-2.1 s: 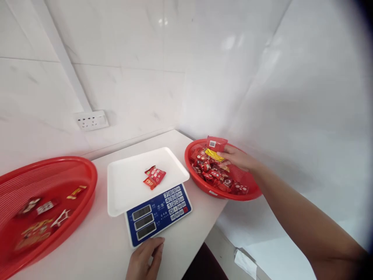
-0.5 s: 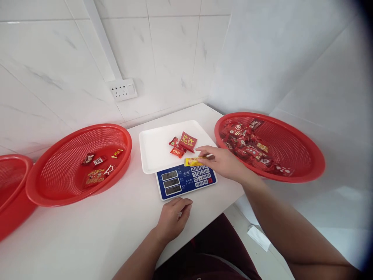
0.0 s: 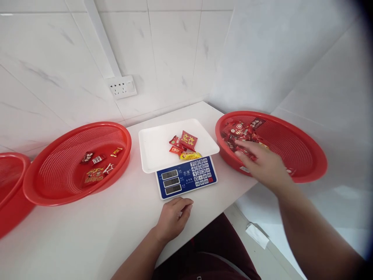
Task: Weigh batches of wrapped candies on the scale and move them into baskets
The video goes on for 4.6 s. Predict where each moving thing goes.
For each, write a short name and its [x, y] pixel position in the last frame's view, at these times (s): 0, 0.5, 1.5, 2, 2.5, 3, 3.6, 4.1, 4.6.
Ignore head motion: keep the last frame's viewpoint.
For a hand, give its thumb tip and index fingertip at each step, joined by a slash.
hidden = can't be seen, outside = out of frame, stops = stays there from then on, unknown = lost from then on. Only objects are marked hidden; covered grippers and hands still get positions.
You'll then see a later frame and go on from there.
red candy with white dots: hidden hidden hidden [268, 139] [250, 140] [160, 131] stops
right hand: [238, 151]/[233, 142] [264, 154]/[260, 147] unknown

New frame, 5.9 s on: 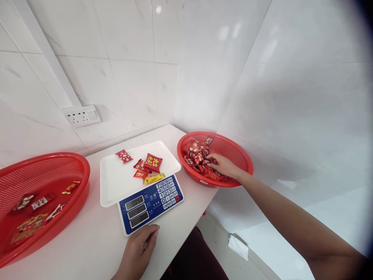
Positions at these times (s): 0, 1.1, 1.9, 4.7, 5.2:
small red candy: [207, 162] [207, 189] [186, 199] [185, 203] [184, 203]
right hand: [207, 163]/[204, 160] [212, 194]/[206, 190] [189, 201]/[186, 198] [188, 206]/[185, 203] [187, 205]/[184, 202]

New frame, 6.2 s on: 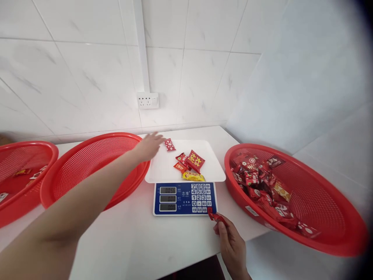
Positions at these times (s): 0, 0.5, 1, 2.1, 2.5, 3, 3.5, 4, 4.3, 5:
yellow wrapped candy: [194, 177] [194, 177] [194, 177] [198, 177] [139, 145] [120, 154] stops
red candy with white dots: [169, 145] [155, 138] [128, 156] [134, 149] stops
red patterned candy: [183, 159] [183, 159] [183, 159] [183, 159] [183, 159] [183, 159] [183, 159] [152, 143] [119, 153] [119, 153]
left hand: [156, 146]/[163, 139] [152, 141]/[157, 134] [134, 181]/[137, 157] [198, 182]/[197, 174] [148, 146]/[147, 137] [180, 166]/[183, 158] [162, 156]/[170, 148] [151, 147]/[155, 136] [178, 154]/[176, 144] [148, 147]/[148, 140]

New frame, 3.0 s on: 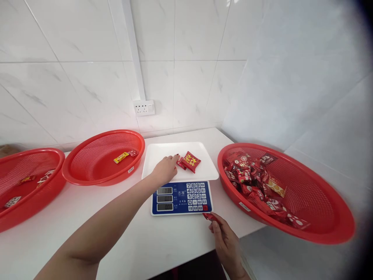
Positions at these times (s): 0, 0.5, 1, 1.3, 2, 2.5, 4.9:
red patterned candy: [182, 163] [182, 163] [149, 147] [119, 157] stops
small red candy: [210, 217] [209, 218] [208, 217] [210, 217] [214, 216] [210, 189] [171, 157]
left hand: [175, 167]/[178, 159] [158, 158]/[165, 150] [148, 150]/[151, 140] [172, 155]/[170, 146] [144, 150]/[144, 144] [131, 189]/[134, 185] [137, 190]/[137, 187]
right hand: [214, 222]/[210, 214] [212, 222]/[209, 214] [213, 223]/[209, 214] [213, 222]/[209, 214] [217, 223]/[212, 215] [208, 195]/[205, 188] [243, 175]/[245, 174]

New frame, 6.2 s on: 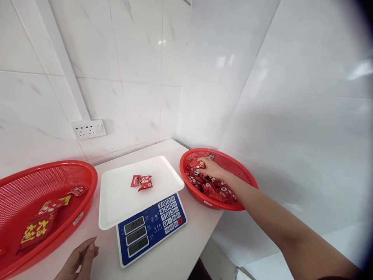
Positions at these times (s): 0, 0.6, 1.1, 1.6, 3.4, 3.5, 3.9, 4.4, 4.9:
plain red packet: [198, 164] [209, 166] [200, 156] [159, 175] stops
gold and red packet: [213, 185] [213, 185] [213, 185] [213, 185] [213, 185] [213, 185] [213, 185] [213, 185] [212, 166]
dark red wrapped candy: hidden hidden hidden hidden hidden hidden [227, 158] [219, 167] [229, 152]
right hand: [198, 170]/[197, 162] [216, 168]/[217, 168] [205, 157]/[207, 157] [175, 175]/[172, 167] [214, 176]/[216, 175] [216, 171]/[217, 170] [222, 162]/[221, 159] [214, 171]/[213, 169] [225, 157]/[224, 154]

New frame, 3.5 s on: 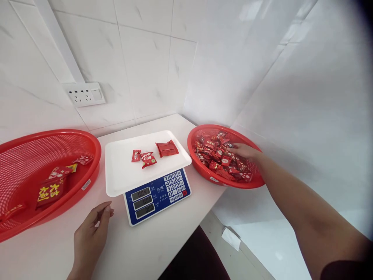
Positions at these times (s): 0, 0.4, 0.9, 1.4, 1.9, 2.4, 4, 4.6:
red candy with white circle: hidden hidden hidden hidden hidden [227, 144] [124, 179] [145, 172]
gold and red packet: hidden hidden [218, 158] [228, 142] hidden hidden hidden hidden
dark red wrapped candy: hidden [240, 136] [230, 145] [245, 129] hidden hidden hidden hidden
right hand: [225, 149]/[226, 148] [234, 140]/[233, 137] [224, 149]/[223, 147] [239, 134]/[238, 131] [224, 162]/[215, 148] [223, 147]/[221, 144] [120, 188]/[120, 167] [187, 157]/[181, 143]

